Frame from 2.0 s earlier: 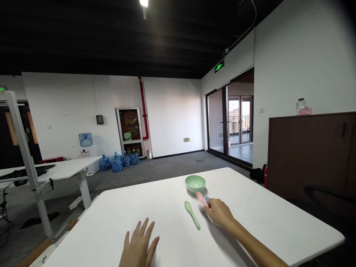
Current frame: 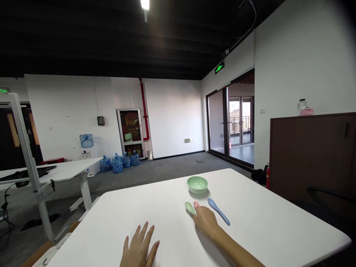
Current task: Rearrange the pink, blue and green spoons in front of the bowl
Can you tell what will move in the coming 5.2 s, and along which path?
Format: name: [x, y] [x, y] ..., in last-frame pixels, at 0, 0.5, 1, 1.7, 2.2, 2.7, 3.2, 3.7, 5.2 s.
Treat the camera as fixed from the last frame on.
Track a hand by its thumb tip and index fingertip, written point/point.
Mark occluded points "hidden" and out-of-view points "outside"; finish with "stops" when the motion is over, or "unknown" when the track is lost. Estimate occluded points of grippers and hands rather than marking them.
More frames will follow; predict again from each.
green spoon: [193, 212] [226, 199] [231, 203] stops
left hand: [152, 244]/[154, 227] [156, 242]/[157, 226] [157, 241]/[157, 225] stops
right hand: [198, 214]/[196, 214] [229, 201]/[230, 206] [236, 204]/[235, 208] [232, 202]/[235, 207] [225, 196]/[227, 200] [210, 221]/[210, 205] [208, 223]/[208, 209] stops

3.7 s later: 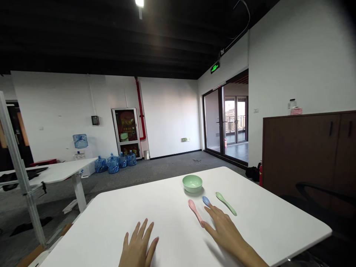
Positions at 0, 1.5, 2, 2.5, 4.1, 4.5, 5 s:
pink spoon: [196, 212] [196, 212] [196, 212] [196, 210] hidden [196, 188] [196, 188]
right hand: [203, 221]/[203, 209] [203, 222]/[204, 210] [200, 210]/[202, 213] [201, 214]/[201, 217] [194, 183]/[199, 185] [199, 196]/[199, 188] [203, 219]/[204, 203]

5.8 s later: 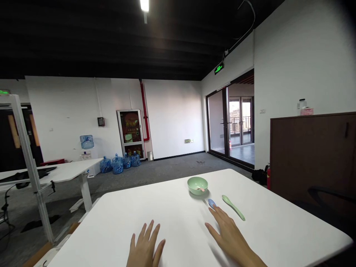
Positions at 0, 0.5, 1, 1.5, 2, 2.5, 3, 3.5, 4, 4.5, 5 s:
pink spoon: [201, 190] [199, 186] [201, 186] [203, 185] [212, 202] [212, 211] [212, 212] [213, 215] stops
blue spoon: [212, 205] [212, 205] [212, 205] [212, 205] [212, 205] [212, 205] [212, 205] [216, 206] [216, 207] [211, 204] [193, 212]
right hand: [208, 225]/[209, 210] [199, 185]/[202, 186] [198, 190]/[201, 184] [204, 185]/[208, 190] [217, 204]/[220, 214] [217, 213]/[216, 219] [218, 217]/[214, 218] [220, 208]/[219, 211] [223, 211]/[221, 212] [210, 203]/[215, 211] [198, 214]/[198, 218]

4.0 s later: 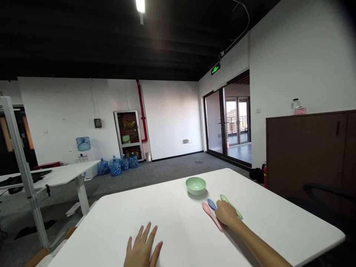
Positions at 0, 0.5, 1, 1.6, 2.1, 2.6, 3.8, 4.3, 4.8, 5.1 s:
blue spoon: [214, 207] [209, 204] [192, 213] [190, 218] [190, 218] [192, 223] stops
right hand: [222, 210]/[219, 212] [208, 203]/[213, 210] [196, 215]/[196, 218] [195, 222]/[194, 224] [191, 222]/[193, 225] [201, 219]/[202, 206] [209, 223]/[206, 207] stops

